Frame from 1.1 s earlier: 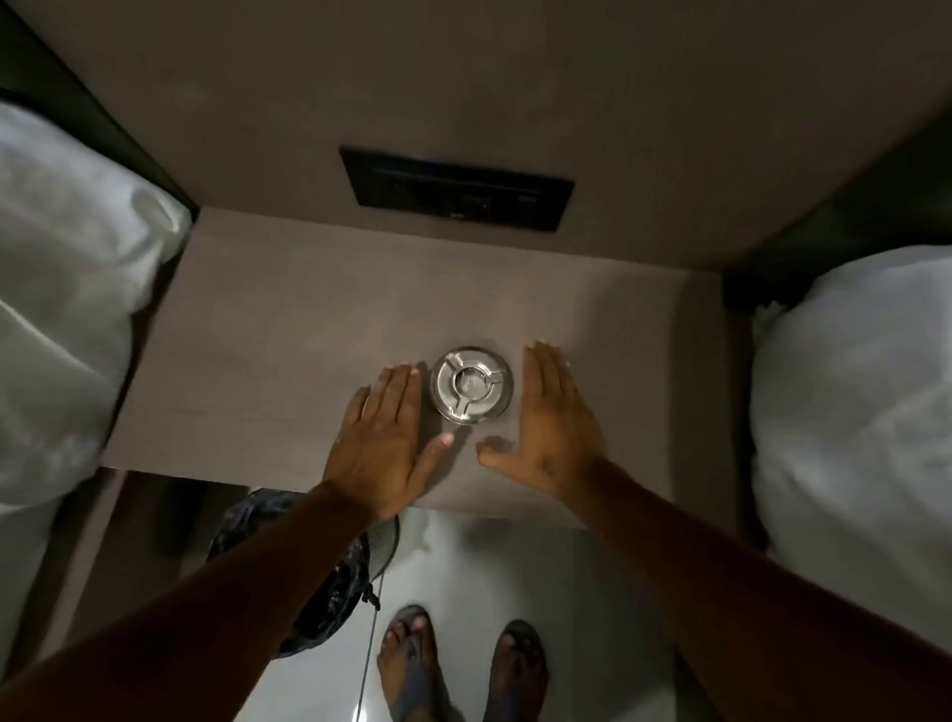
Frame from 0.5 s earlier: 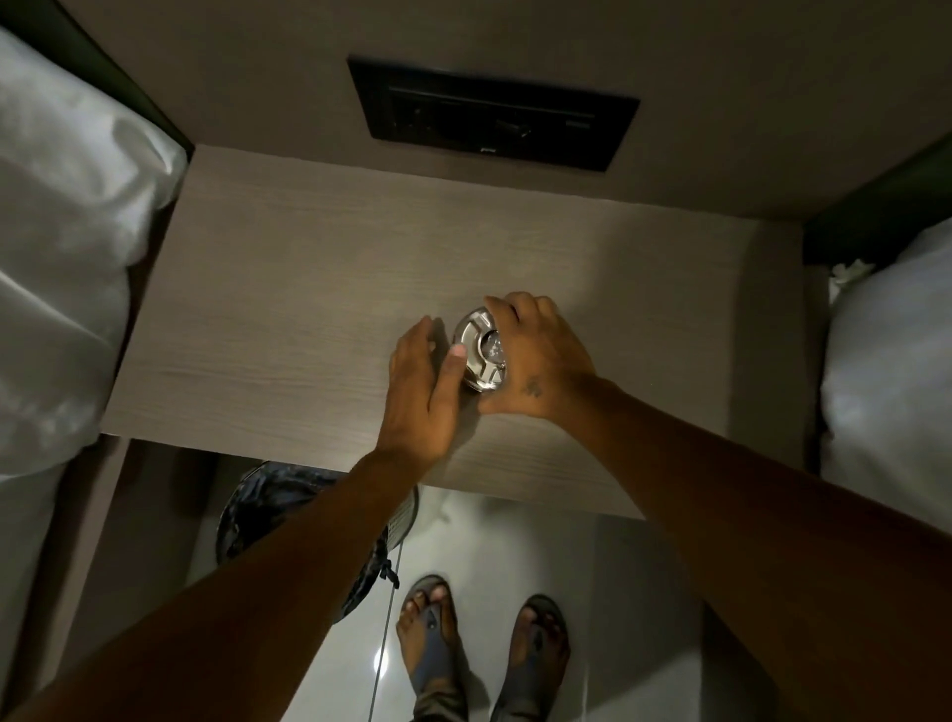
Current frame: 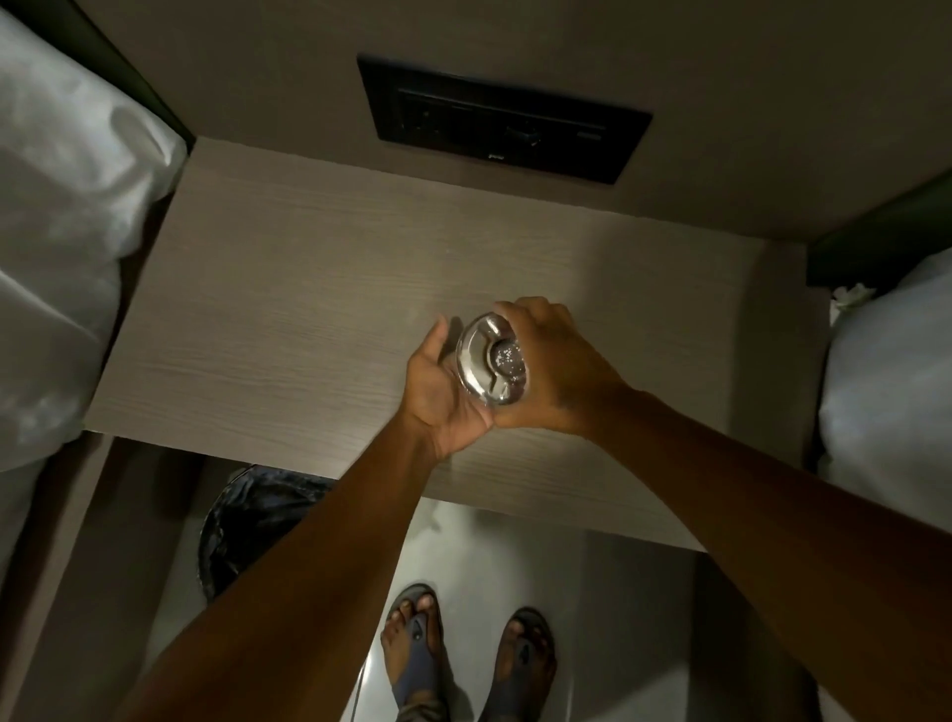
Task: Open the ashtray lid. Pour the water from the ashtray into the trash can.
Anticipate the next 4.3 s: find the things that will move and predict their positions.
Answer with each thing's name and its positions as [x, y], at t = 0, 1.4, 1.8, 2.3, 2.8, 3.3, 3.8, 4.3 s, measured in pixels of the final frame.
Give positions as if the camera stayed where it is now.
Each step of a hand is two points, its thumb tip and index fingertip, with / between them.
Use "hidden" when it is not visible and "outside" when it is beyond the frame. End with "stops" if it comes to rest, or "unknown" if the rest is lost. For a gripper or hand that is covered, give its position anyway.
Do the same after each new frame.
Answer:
round steel ashtray bowl: [498, 362] [376, 380] [366, 380] [213, 521] [316, 512] [327, 505] [333, 508] [337, 517]
left hand: [453, 313]/[523, 331] [356, 337]/[430, 357] [329, 339]/[410, 353] [249, 498]/[177, 505] [355, 492]/[292, 498] [351, 477]/[303, 485] [359, 485]/[303, 484] [371, 497]/[335, 491]
right hand: [489, 422]/[493, 309] [482, 404]/[489, 300] [481, 403]/[541, 308] [497, 405]/[565, 326] stops

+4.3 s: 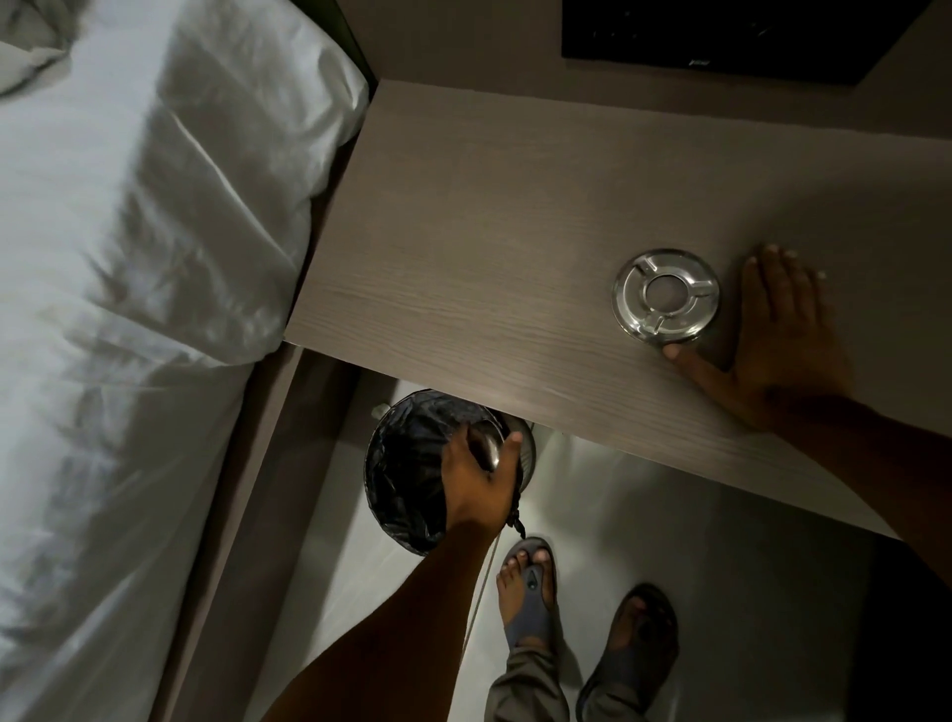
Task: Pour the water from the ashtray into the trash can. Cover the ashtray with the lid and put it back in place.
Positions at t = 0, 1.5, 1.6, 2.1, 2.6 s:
steel ashtray lid with center hole: [666, 295] [659, 261] [664, 267] [648, 253] [672, 264]
round steel ashtray bowl: [485, 447] [640, 276] [647, 280] [646, 259] [666, 270]
left hand: [518, 432]/[479, 425] [627, 222]/[696, 234] [634, 224]/[701, 229] [628, 225]/[706, 230] [645, 229]/[702, 249]
right hand: [671, 345]/[759, 265] [658, 326]/[647, 205] [658, 330]/[645, 213] [624, 301]/[664, 221] [663, 331]/[693, 219]

